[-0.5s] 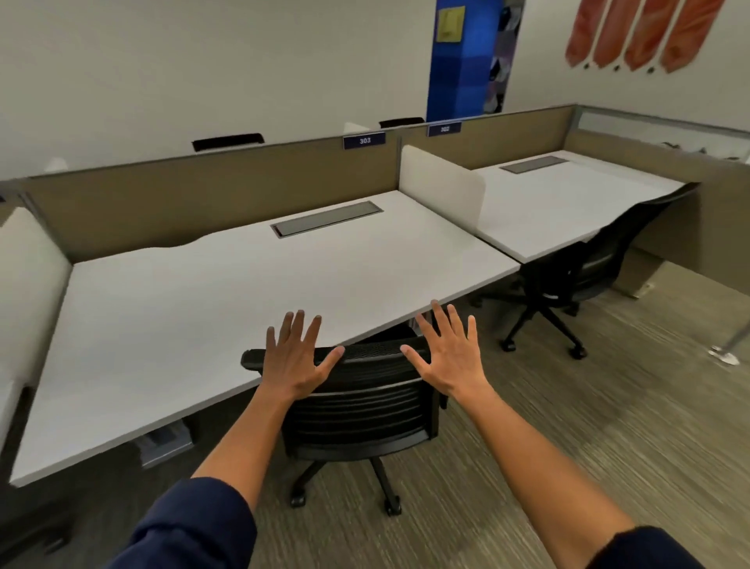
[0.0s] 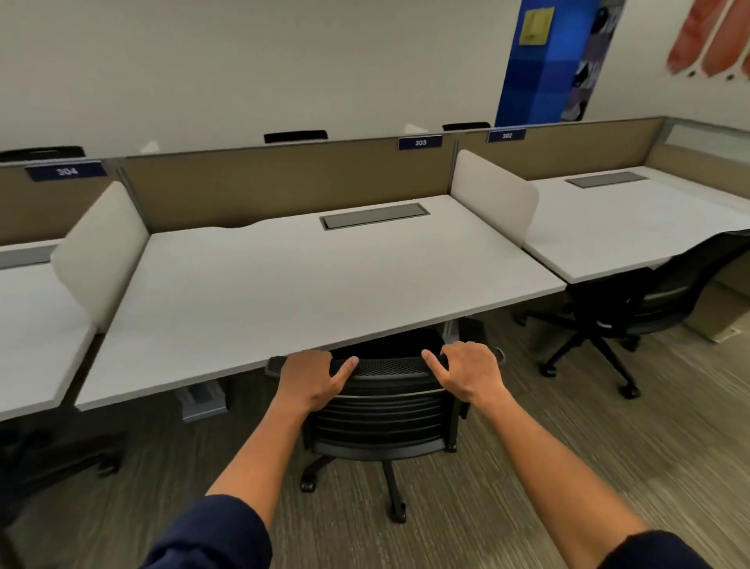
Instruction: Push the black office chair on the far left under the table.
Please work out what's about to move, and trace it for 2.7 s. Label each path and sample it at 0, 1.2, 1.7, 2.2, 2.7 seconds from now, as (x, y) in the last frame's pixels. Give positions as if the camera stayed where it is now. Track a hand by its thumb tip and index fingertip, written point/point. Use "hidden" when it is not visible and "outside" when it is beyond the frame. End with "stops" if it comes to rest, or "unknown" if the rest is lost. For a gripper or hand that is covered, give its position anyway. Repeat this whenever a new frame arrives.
black office chair with slatted back: (382, 411) (395, 414) (399, 362) (398, 345) (398, 351)
left hand: (356, 359)/(321, 381) (359, 362)/(332, 395) (357, 321)/(334, 351) (353, 306)/(334, 337) (353, 315)/(321, 299)
right hand: (423, 351)/(455, 373) (457, 340)/(471, 357) (439, 302)/(453, 317) (433, 290)/(445, 304) (419, 292)/(423, 283)

